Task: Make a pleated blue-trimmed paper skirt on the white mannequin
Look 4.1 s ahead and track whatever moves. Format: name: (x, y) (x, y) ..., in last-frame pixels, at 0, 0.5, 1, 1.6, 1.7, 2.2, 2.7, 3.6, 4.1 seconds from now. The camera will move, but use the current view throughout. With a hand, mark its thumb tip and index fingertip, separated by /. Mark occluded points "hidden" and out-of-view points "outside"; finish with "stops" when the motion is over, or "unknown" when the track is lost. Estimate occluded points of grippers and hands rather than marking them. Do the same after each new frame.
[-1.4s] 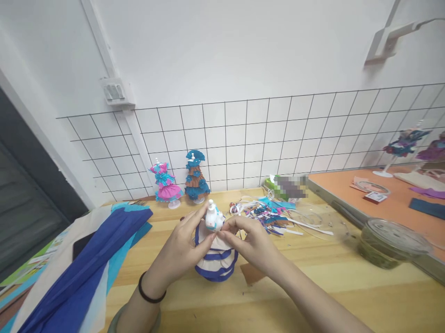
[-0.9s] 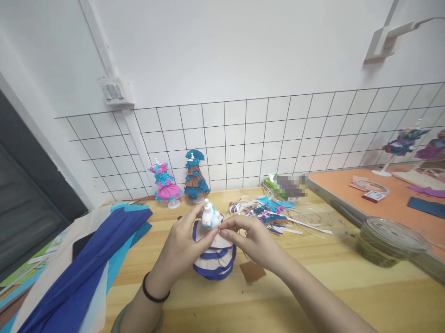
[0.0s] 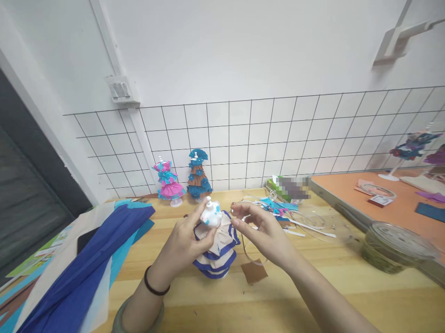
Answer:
white mannequin with blue-trimmed pleated paper skirt: (216, 240) (230, 241) (242, 254) (244, 254) (245, 253) (245, 248) (245, 249) (249, 269) (228, 257)
left hand: (213, 229)/(209, 197) (226, 241)/(210, 195) (221, 232)/(230, 220) (224, 242)/(240, 236) (225, 242)/(239, 235) (222, 238)/(234, 237) (210, 233)/(222, 221) (223, 236)/(234, 237) (215, 237)/(216, 214)
right hand: (233, 219)/(231, 211) (237, 218)/(233, 203) (254, 205)/(241, 201) (253, 202)/(241, 199) (254, 202)/(242, 196) (254, 200)/(243, 194) (260, 209)/(248, 196) (269, 230)/(250, 213) (227, 231)/(227, 213)

